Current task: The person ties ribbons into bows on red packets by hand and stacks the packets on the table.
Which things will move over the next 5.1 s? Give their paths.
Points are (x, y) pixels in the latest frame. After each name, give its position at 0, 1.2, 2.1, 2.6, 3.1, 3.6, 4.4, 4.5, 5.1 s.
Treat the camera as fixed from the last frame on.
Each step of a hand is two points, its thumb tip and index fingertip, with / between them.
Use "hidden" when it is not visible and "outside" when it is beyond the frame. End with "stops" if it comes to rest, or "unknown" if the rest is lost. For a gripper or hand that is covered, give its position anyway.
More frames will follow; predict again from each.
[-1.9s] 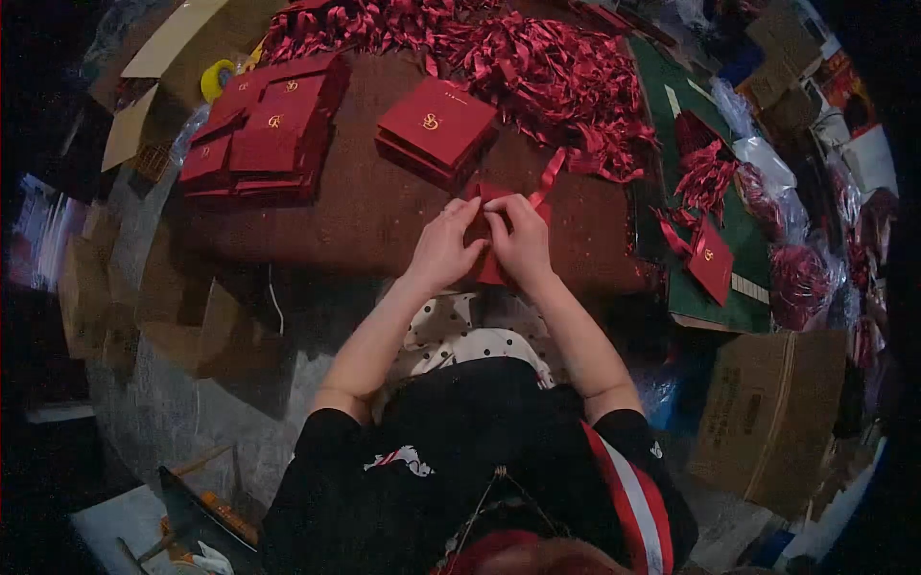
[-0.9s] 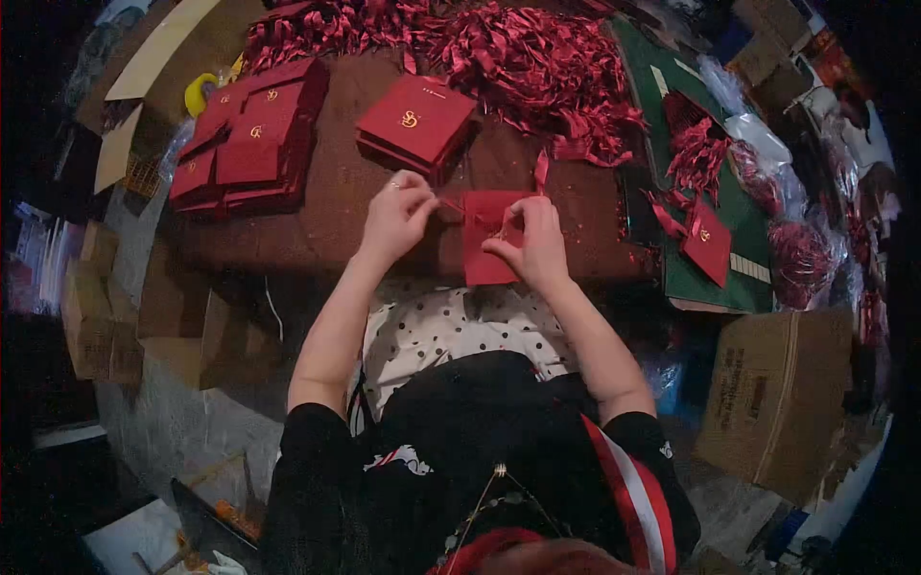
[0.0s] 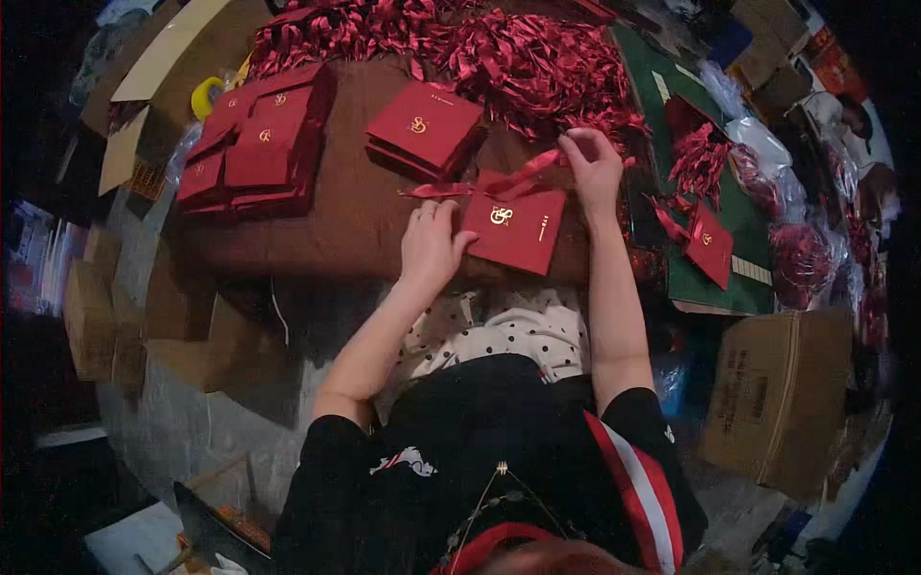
red paper packet with gold logo: (514, 226) (514, 216) (507, 212) (502, 213) (514, 238) (520, 249) (511, 228) (503, 229) (482, 232)
red satin ribbon: (504, 183) (482, 206) (473, 198) (479, 210) (471, 228) (451, 229) (438, 230) (430, 224) (420, 217)
left hand: (471, 232)/(452, 206) (473, 246)/(463, 224) (461, 233)/(464, 222) (434, 236)/(439, 204) (483, 281)/(495, 259) (474, 275)/(500, 259) (499, 251)/(470, 211) (489, 246)/(454, 206) (467, 253)/(432, 215)
right hand: (563, 139)/(569, 133) (485, 240)/(490, 233) (480, 238)/(485, 227) (494, 229)/(512, 212) outside/(725, 559) outside (612, 125)/(623, 111) (602, 123)/(610, 113) (565, 194)/(576, 177)

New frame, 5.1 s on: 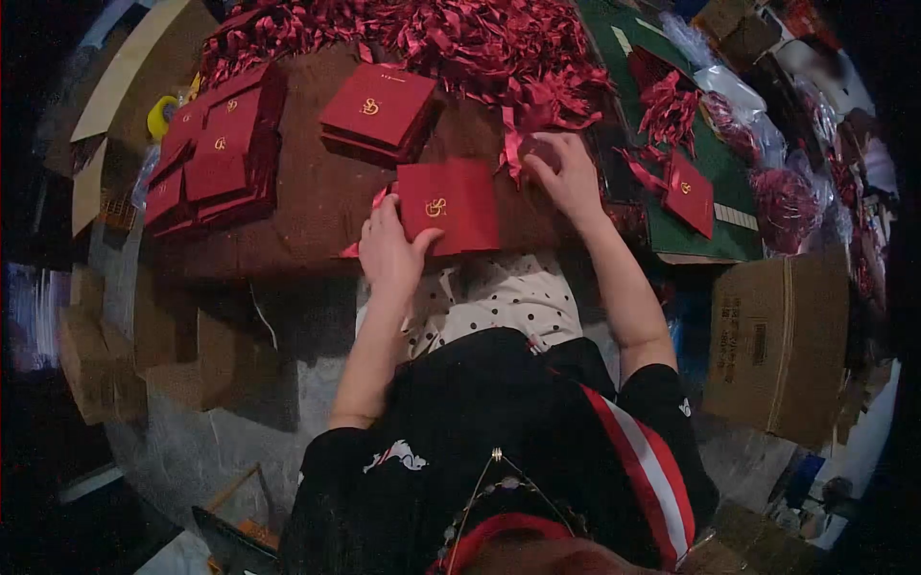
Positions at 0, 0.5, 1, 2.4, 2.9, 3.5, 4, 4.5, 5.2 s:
red paper packet with gold logo: (448, 207) (454, 212) (457, 214) (460, 219) (462, 195) (470, 192) (468, 191) (464, 188) (467, 172)
red satin ribbon: (381, 201) (383, 193) (360, 253) hidden hidden (370, 246) (367, 239) stops
red satin ribbon: (512, 148) (514, 132) (493, 267) (459, 188) (451, 161) (474, 172) (475, 173) (462, 177) (444, 170)
left hand: (435, 231)/(394, 197) (428, 219)/(396, 201) (433, 223)/(402, 193) (423, 193)/(426, 178) (430, 210)/(407, 180) (441, 219)/(414, 198) (442, 222)/(412, 201) (439, 220)/(410, 201) (433, 224)/(416, 200)
right hand: (529, 156)/(539, 138) (525, 171)/(522, 158) (477, 181)/(462, 163) (466, 208)/(467, 166) (466, 177)/(471, 145) (543, 207)/(527, 201) (551, 202)/(526, 197) (493, 211)/(486, 197) (443, 210)/(442, 200)

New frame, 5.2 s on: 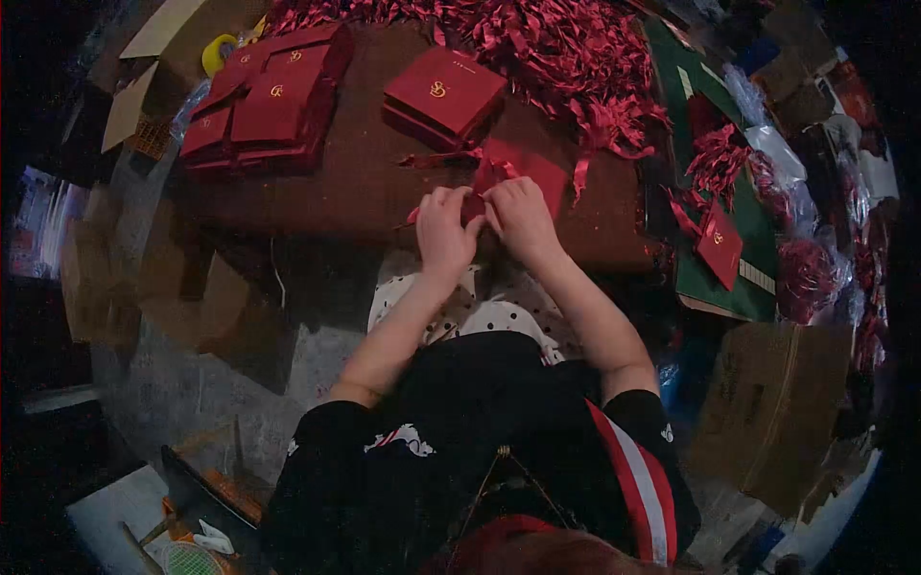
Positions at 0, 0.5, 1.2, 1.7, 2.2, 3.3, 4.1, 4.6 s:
red paper packet with gold logo: (521, 175) (518, 180) (520, 178) (516, 184) (511, 189) (672, 213) (724, 241) (724, 241)
red paper packet with gold logo: (445, 88) (445, 88) (445, 88) (445, 88) (445, 88) (445, 88) (445, 86) (509, 192)
red satin ribbon: (499, 168) (493, 171) (493, 174) (488, 174) (483, 177) (646, 203) (692, 217) (692, 217)
left hand: (476, 218)/(465, 190) (482, 224)/(468, 196) (482, 221)/(473, 198) (472, 221)/(465, 203) (459, 216)/(460, 200) (399, 202)/(387, 177) (464, 134)/(446, 98) (458, 231)/(481, 218)
right hand: (490, 206)/(491, 196) (488, 211)/(489, 205) (491, 209)/(492, 205) (489, 207)/(491, 203) (484, 213)/(486, 204) (676, 256)/(669, 227) (595, 211)/(578, 192) (560, 234)/(559, 221)

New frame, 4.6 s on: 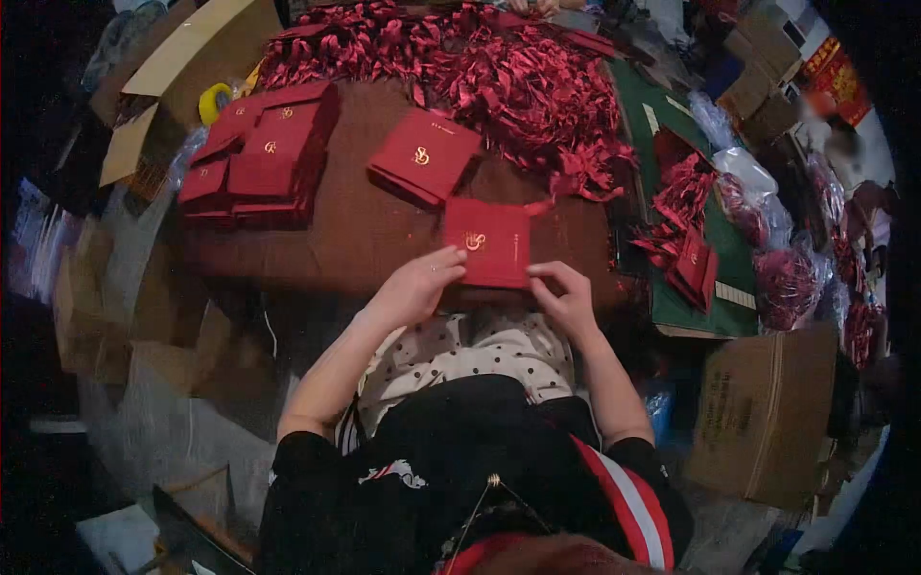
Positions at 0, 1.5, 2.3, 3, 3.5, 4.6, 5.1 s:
red paper packet with gold logo: (486, 243) (499, 274) (487, 267) (504, 258) (493, 247) stops
red satin ribbon: (538, 208) (548, 237) (472, 239) (506, 250) (478, 228) stops
left hand: (440, 283)/(461, 269) (472, 265)/(463, 226) (408, 228)/(409, 225) (486, 284)/(469, 248) (472, 275)/(450, 254) (463, 275)/(456, 260) (450, 271)/(450, 254)
right hand: (535, 279)/(533, 268) (473, 243)/(478, 232) (485, 259)/(491, 222) (535, 207)/(555, 222) (496, 240)/(495, 229) (469, 274)/(474, 263) (476, 274)/(475, 266)

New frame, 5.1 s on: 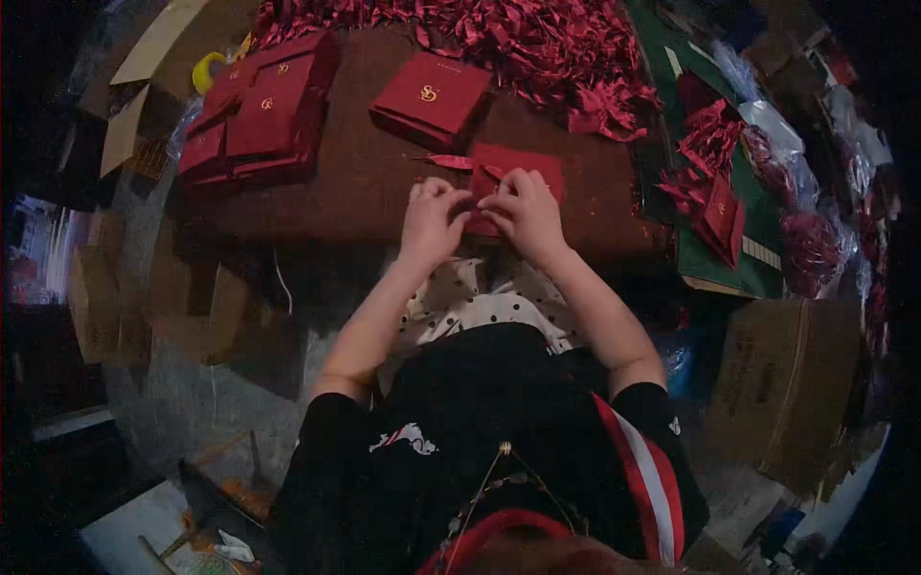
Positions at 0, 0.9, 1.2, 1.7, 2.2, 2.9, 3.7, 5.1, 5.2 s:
red paper packet with gold logo: (515, 184) (515, 188) (515, 189) (520, 189) (505, 203) (489, 189) (486, 194) (496, 205) (497, 199)
red satin ribbon: (486, 170) (483, 182) (480, 186) (476, 183) (451, 193) (442, 242) (398, 178) (417, 173) (409, 167)
red satin ribbon: hidden hidden hidden hidden hidden hidden (640, 131) (587, 247) (588, 243)
bunch of red satin ribbons: (609, 112) (609, 112) (609, 112) (609, 112) (604, 114) (602, 138) stops
left hand: (464, 213)/(463, 196) (451, 181)/(455, 170) (442, 188)/(436, 169) (430, 199)/(415, 178) (465, 249)/(491, 225) (457, 165)/(450, 142) (470, 227)/(457, 185) (492, 223)/(460, 191) (470, 196)/(431, 176)
right hand: (492, 216)/(490, 208) (512, 211)/(535, 174) (513, 212)/(533, 178) (512, 213)/(538, 178) (598, 148)/(615, 134) (612, 192)/(622, 160) (643, 132)/(642, 128) (635, 205)/(627, 190) (640, 184)/(634, 165)

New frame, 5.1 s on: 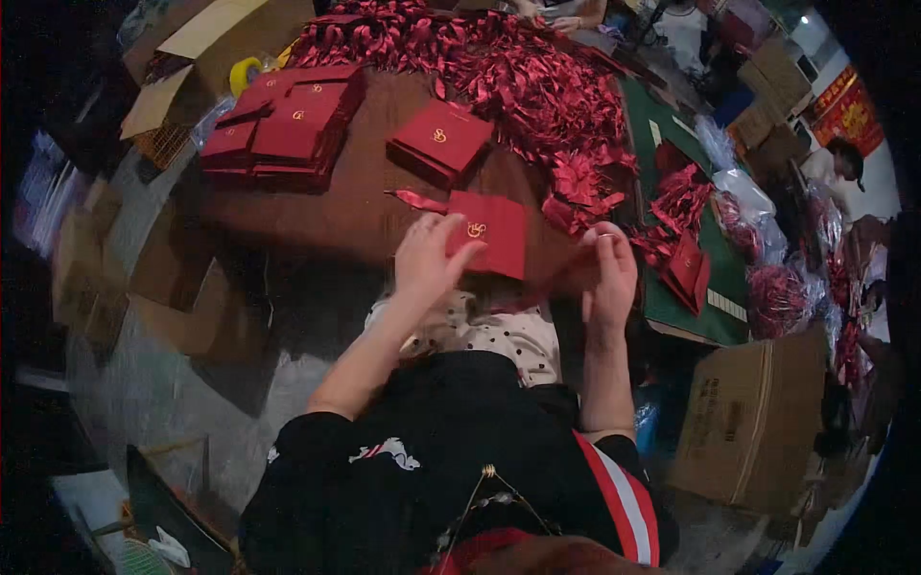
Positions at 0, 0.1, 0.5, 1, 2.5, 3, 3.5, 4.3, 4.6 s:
red paper packet with gold logo: (486, 234) (486, 234) (480, 231) (480, 237) (501, 241) (490, 231) (489, 217) stops
red satin ribbon: (422, 201) (413, 198) (412, 197) (416, 194) (414, 196) (408, 190) (402, 189) (397, 194) (394, 195)
red satin ribbon: (561, 273) (563, 272) (538, 283) (509, 277) (498, 222) (491, 215) (472, 204) (462, 203) (459, 203)
left hand: (482, 248)/(457, 219) (464, 228)/(432, 207) (466, 233)/(445, 208) (466, 232)/(450, 205) (477, 259)/(463, 225) (466, 248)/(439, 223) (459, 248)/(443, 227) (455, 254)/(452, 231) (454, 255)/(449, 230)
right hand: (604, 238)/(598, 226) (610, 222)/(606, 207) (494, 209)/(491, 188) (469, 214)/(468, 205) (542, 229)/(532, 207) (537, 259)/(523, 253) (468, 238)/(471, 228) (461, 242)/(465, 234) (460, 242)/(466, 236)

